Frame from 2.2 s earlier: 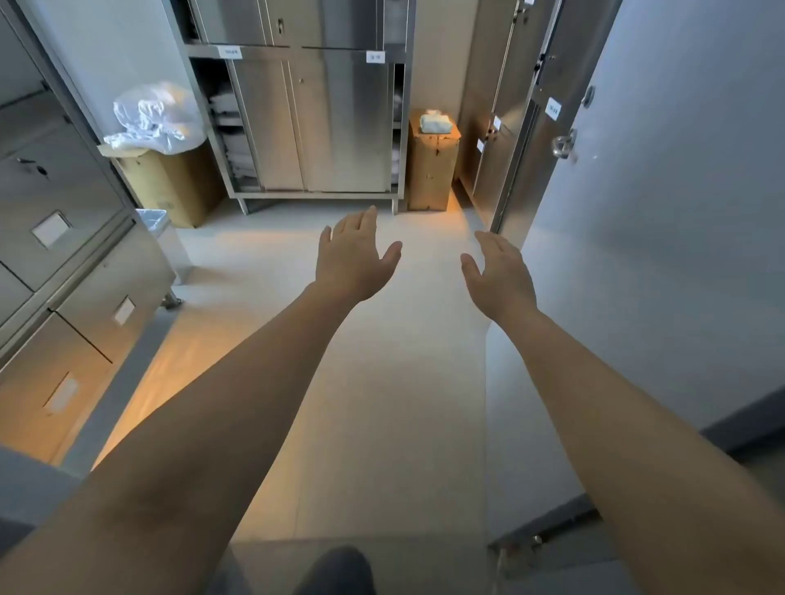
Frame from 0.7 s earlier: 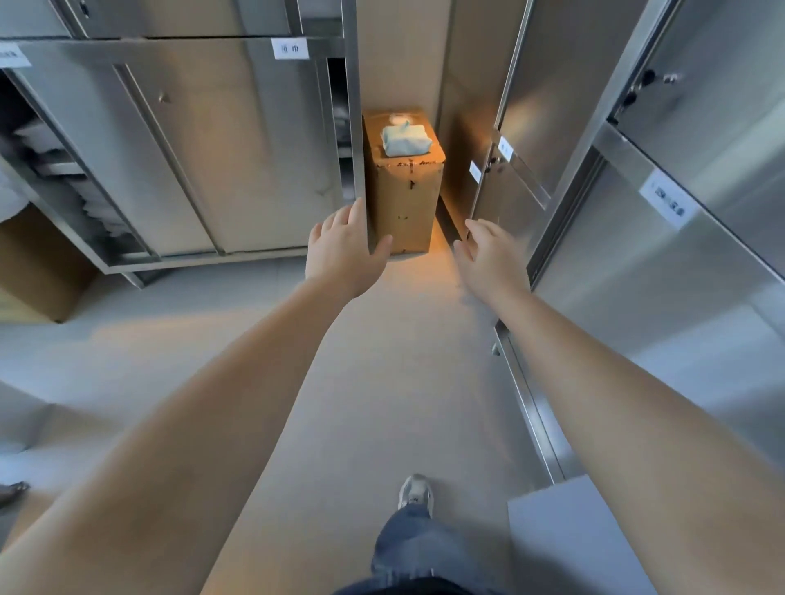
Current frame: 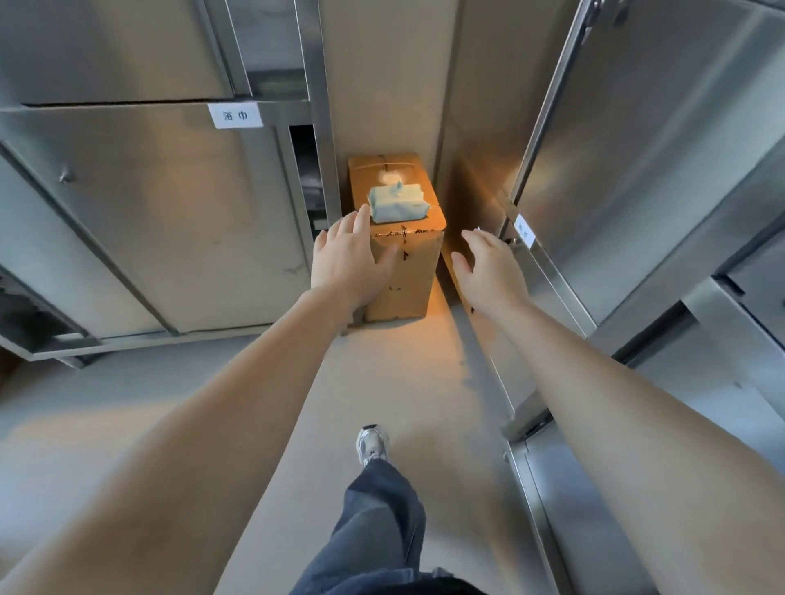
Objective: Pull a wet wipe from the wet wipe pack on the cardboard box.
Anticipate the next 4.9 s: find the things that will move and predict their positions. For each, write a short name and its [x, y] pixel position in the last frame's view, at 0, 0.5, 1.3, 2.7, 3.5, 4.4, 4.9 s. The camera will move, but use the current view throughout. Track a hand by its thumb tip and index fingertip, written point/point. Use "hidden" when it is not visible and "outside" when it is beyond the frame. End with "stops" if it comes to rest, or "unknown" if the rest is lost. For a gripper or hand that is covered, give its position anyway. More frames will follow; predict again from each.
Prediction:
white wet wipe: [399, 189] [399, 189] [399, 189] [399, 189] [395, 193] [396, 192] [400, 165]
left hand: [395, 238]/[365, 199] [385, 144]/[366, 120] [406, 148]/[391, 133] [405, 198]/[401, 184] [386, 198]/[377, 193] [387, 197]/[378, 191] [396, 178]/[386, 171]
right hand: [456, 251]/[465, 230] [416, 145]/[425, 134] [429, 144]/[431, 137] [410, 188]/[409, 184] [404, 196]/[400, 193] [401, 188]/[400, 189] [406, 158]/[404, 160]

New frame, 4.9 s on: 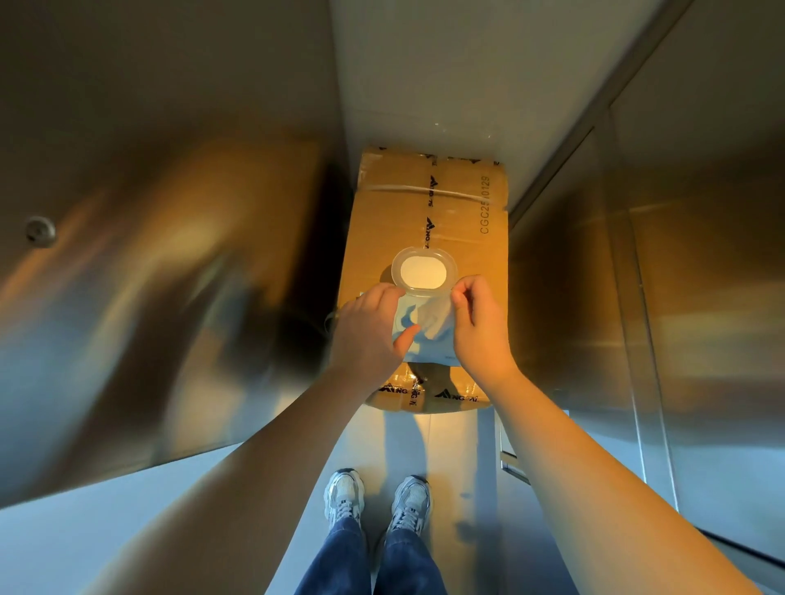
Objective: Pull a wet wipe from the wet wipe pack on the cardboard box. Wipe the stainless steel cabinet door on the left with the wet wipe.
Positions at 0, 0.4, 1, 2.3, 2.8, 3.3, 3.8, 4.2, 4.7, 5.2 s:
white wet wipe: [434, 313] [457, 306] [648, 370] hidden hidden hidden hidden hidden hidden hidden
left hand: [419, 325]/[402, 294] [455, 310]/[439, 249] [633, 263]/[638, 206] unknown
right hand: [455, 289]/[450, 294] [481, 267]/[472, 281] outside/[755, 157] unknown

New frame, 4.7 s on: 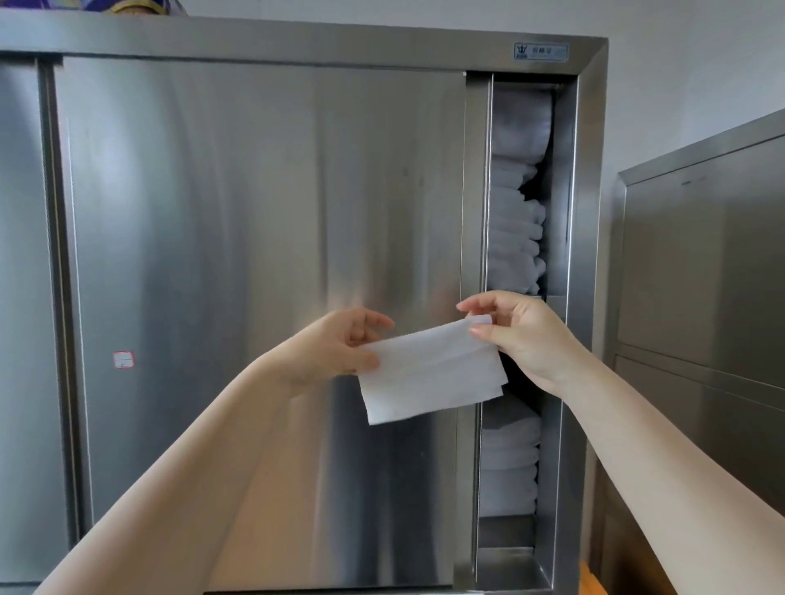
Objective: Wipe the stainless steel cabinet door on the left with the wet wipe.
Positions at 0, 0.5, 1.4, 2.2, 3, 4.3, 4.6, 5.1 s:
white wet wipe: [432, 371] [443, 367] [457, 340] [470, 236] [468, 126] [467, 140] [469, 106] [468, 134]
left hand: [377, 365]/[392, 332] [445, 341]/[450, 343] [437, 314]/[441, 300] [435, 224]/[425, 179] [426, 193]/[417, 151] stops
right hand: [468, 329]/[459, 311] [492, 305]/[446, 336] [463, 323]/[461, 314] [444, 256]/[464, 218] [437, 148]/[467, 102] [442, 167]/[464, 119] [445, 130]/[468, 86] [449, 157]/[466, 116]

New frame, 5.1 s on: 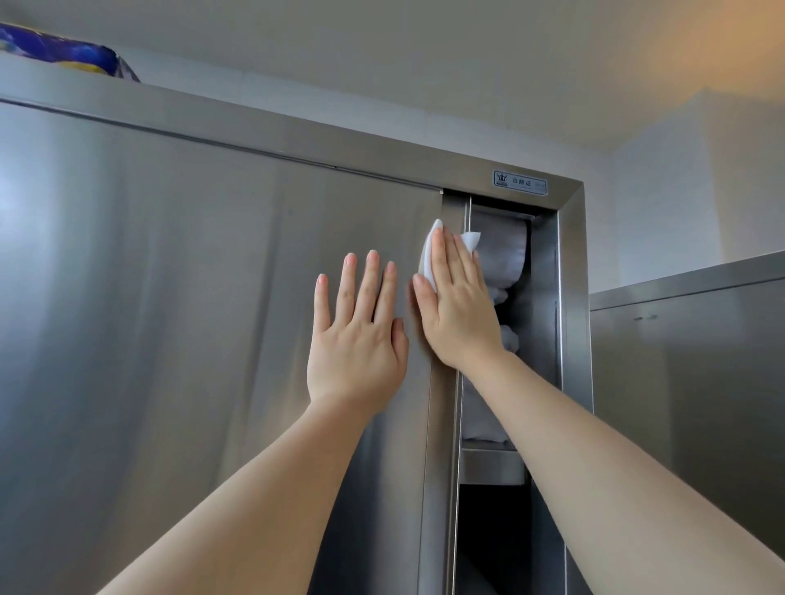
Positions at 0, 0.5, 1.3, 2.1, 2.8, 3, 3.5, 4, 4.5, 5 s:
white wet wipe: [444, 253] [446, 308] [441, 403] outside outside [435, 543] [435, 540] [435, 512] [436, 542] [431, 590]
left hand: [394, 316]/[383, 265] [393, 315]/[382, 262] [392, 316]/[381, 262] [399, 528]/[399, 455] [377, 538]/[380, 475] stops
right hand: [421, 275]/[442, 232] [421, 333]/[438, 289] [412, 435]/[433, 383] outside/[421, 567] outside [400, 576]/[426, 512] [399, 575]/[429, 511] [404, 544]/[432, 485] [400, 578]/[428, 515] outside/[425, 559]

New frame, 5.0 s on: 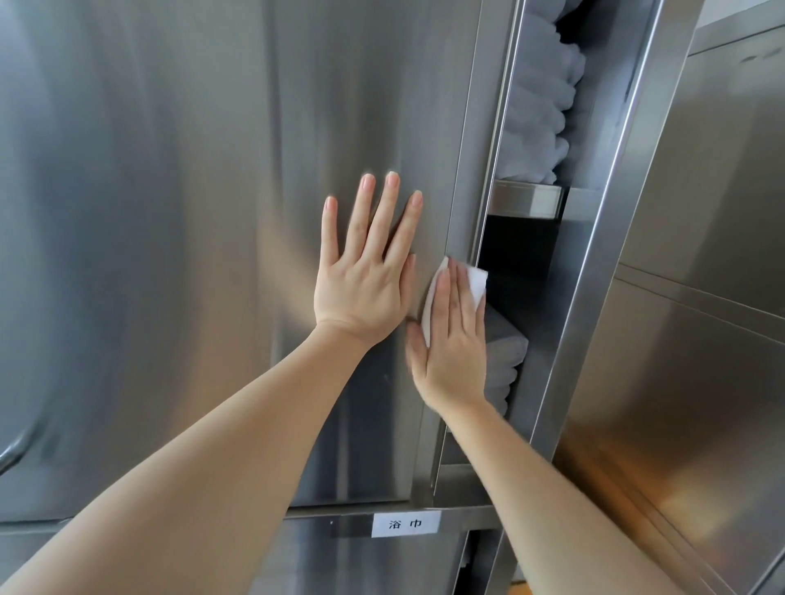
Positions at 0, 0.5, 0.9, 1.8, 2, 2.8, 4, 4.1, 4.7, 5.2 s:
white wet wipe: [451, 292] [461, 299] [461, 293] [444, 410] [462, 327] [435, 469] [445, 409] [442, 431] [433, 460] [460, 342]
left hand: [405, 245]/[407, 190] [404, 247]/[406, 190] [405, 246]/[407, 188] [416, 316]/[416, 256] [409, 383]/[411, 328] [392, 396]/[400, 355] stops
right hand: [416, 314]/[447, 271] [426, 321]/[455, 275] [421, 315]/[453, 269] [411, 430]/[434, 392] [421, 350]/[447, 306] [404, 485]/[423, 451] [404, 431]/[433, 392] [400, 451]/[430, 411] [397, 482]/[426, 440] [410, 370]/[444, 323]

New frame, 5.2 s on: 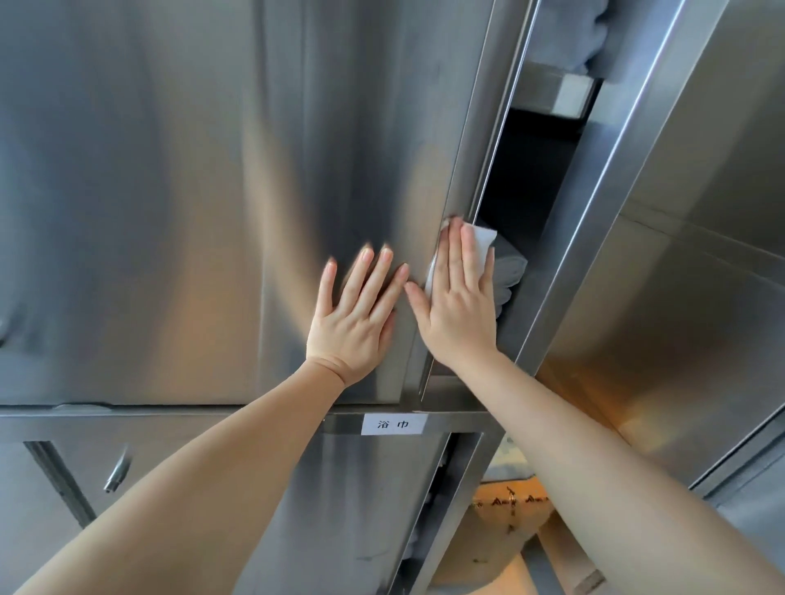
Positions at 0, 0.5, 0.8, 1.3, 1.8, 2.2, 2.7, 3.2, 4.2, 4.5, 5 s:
white wet wipe: [464, 250] outside outside outside outside outside outside outside [445, 440] [453, 519] [461, 473]
left hand: [389, 301]/[399, 258] [427, 168]/[431, 100] outside outside outside outside outside outside [418, 463]/[428, 426] [427, 535]/[433, 499] [397, 474]/[406, 444]
right hand: [410, 278]/[448, 230] outside outside outside outside outside outside outside [471, 421]/[453, 426] [480, 505]/[457, 501] [453, 485]/[458, 458]

